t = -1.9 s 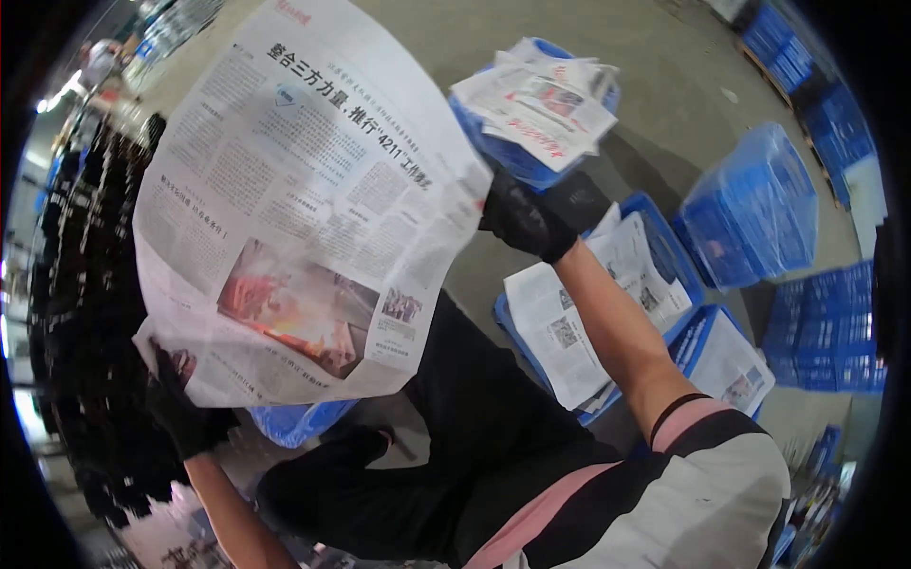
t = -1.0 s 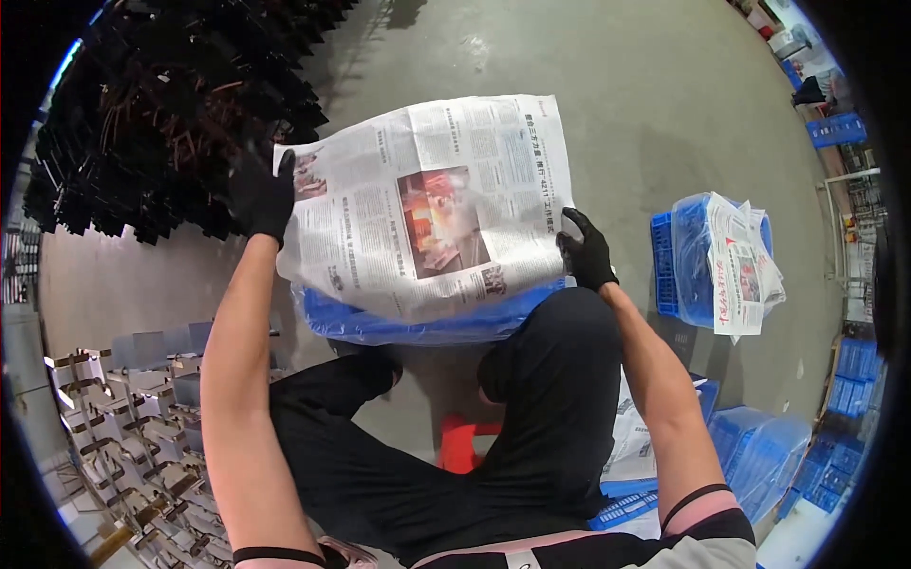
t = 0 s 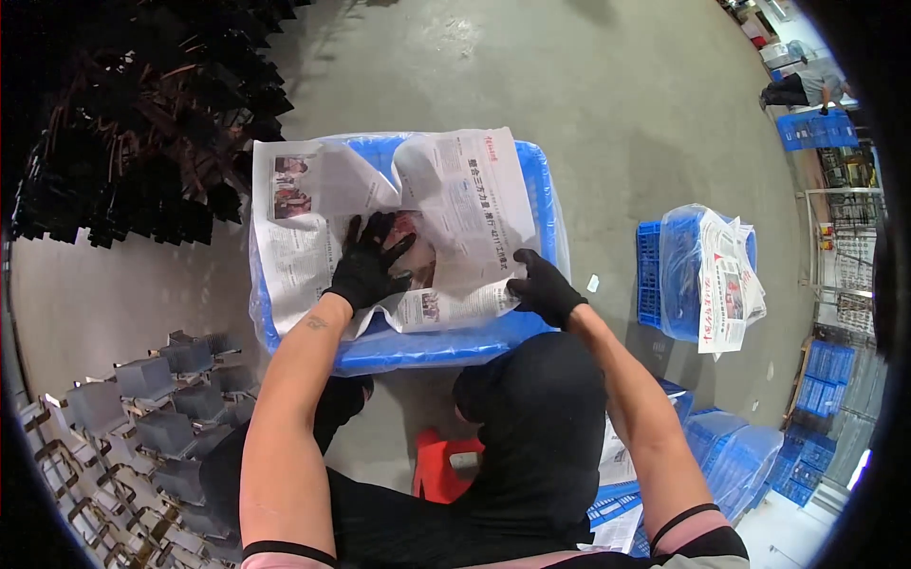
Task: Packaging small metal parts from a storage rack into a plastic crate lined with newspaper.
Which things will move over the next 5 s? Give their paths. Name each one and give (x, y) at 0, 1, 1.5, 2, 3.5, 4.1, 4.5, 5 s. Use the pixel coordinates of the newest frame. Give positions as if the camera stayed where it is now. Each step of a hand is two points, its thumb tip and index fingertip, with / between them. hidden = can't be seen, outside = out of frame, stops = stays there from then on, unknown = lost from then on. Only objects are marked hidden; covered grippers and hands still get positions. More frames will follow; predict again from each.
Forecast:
newspaper sheet with fire photo: (406, 235) (404, 254) (401, 253) (399, 257) (399, 259) (402, 258) stops
left hand: (410, 277)/(413, 235) (381, 317)/(395, 265) (389, 322)/(405, 267) (381, 318)/(397, 269) (343, 319)/(362, 268) (340, 324)/(356, 272) (347, 319)/(359, 268) (342, 253)/(349, 197)
right hand: (511, 284)/(514, 252) (503, 297)/(514, 257) (443, 274)/(445, 232) unknown

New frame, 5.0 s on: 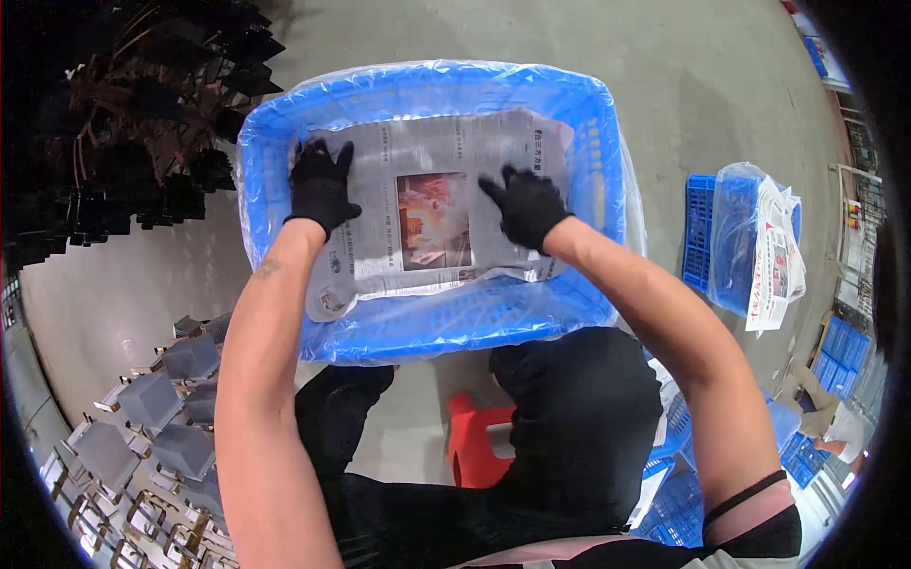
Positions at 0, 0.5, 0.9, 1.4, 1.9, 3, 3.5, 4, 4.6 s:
newspaper sheet with fire photo: (430, 206) (434, 209) (438, 207) (432, 210) (427, 212) (421, 233) stops
finned aluminium heat sink: hidden hidden hidden hidden hidden (259, 547) (259, 547) (259, 541) (256, 510)
left hand: (353, 212)/(356, 145) (362, 196)/(353, 132) (385, 203)/(379, 138) (387, 219)/(374, 152) (370, 203)/(346, 139) (295, 564)/(304, 558) (264, 513)/(267, 522) (267, 519)/(257, 512) (269, 490)/(248, 503)
right hand: (510, 225)/(482, 189) (518, 161)/(492, 118) (499, 166)/(481, 123) unknown

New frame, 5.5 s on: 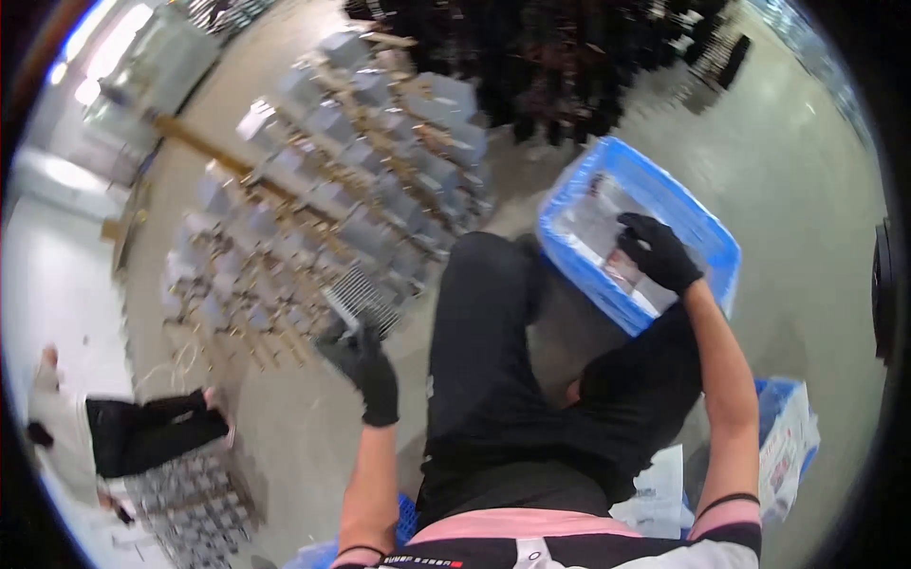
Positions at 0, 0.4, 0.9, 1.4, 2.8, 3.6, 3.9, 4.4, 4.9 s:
finned aluminium heat sink: (360, 300) (579, 229) (617, 195) (602, 180) (599, 189) stops
finned aluminium heat sink: hidden hidden hidden hidden hidden (329, 347) (326, 348) (316, 346) (359, 379)
left hand: (365, 318)/(343, 320) (578, 289)/(552, 247) (578, 305)/(583, 271) (569, 299)/(579, 276) (434, 301)/(422, 307) (339, 359)/(332, 363) (329, 358)/(325, 361) (326, 351)/(316, 362) (351, 388)/(344, 393)
right hand: (622, 244)/(618, 221) (581, 285)/(585, 230) (618, 214)/(621, 187) (611, 195)/(604, 173) (633, 210)/(630, 194) (640, 230)/(636, 223) (635, 232)/(632, 223) (633, 231)/(630, 220) (633, 226)/(629, 213)

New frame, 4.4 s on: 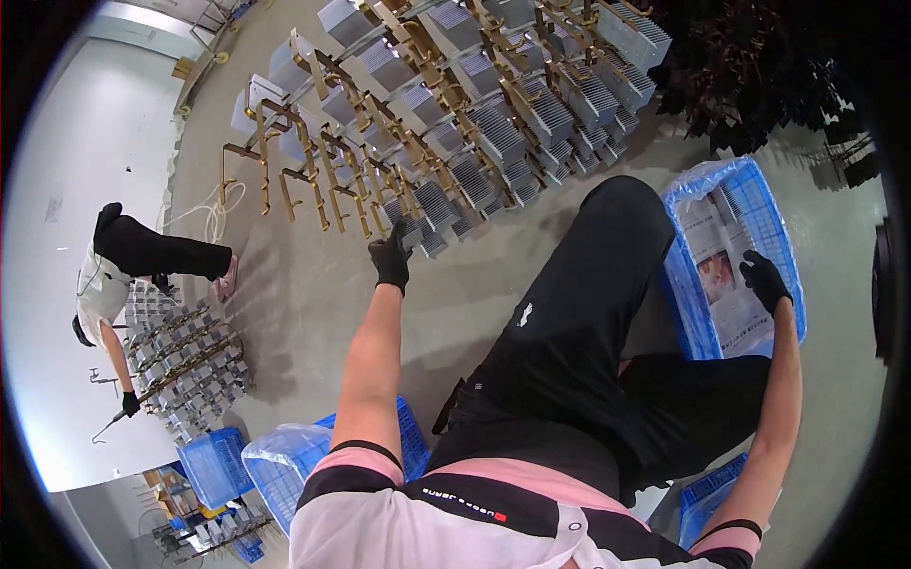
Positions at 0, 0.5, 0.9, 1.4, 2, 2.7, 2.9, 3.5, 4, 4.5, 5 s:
finned aluminium heat sink: (400, 216) (437, 266) (684, 193) (739, 247) (726, 213) stops
finned aluminium heat sink: (633, 37) (633, 37) (633, 37) (633, 37) (633, 37) (633, 37) (633, 37) (633, 37) (636, 35) (651, 37) (722, 213)
left hand: (409, 225)/(393, 232) (427, 272)/(416, 274) (673, 238)/(652, 179) (705, 313)/(724, 281) (705, 308)/(715, 288) (709, 303)/(720, 277) (721, 288)/(722, 263) (625, 74)/(625, 64) (622, 35)/(627, 52) (631, 87)/(635, 104) (674, 251)/(677, 226)
right hand: (743, 266)/(744, 255) (749, 263)/(750, 249) (708, 261)/(716, 199) (732, 264)/(746, 241) (722, 220)/(731, 201) (723, 213)/(729, 198) (718, 144)/(733, 124) (636, 66)/(636, 40) (633, 66)/(639, 30) (663, 59)/(689, 55) (722, 229)/(738, 210)

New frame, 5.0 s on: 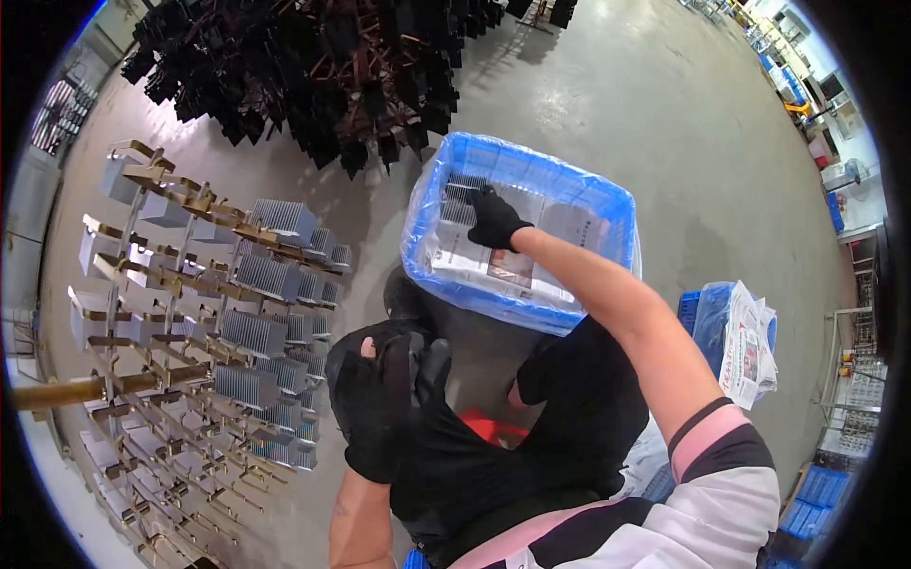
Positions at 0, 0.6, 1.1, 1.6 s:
right hand: (474, 223)/(473, 190) (471, 226)/(454, 207) (444, 267)/(431, 249) (436, 268)/(431, 257)

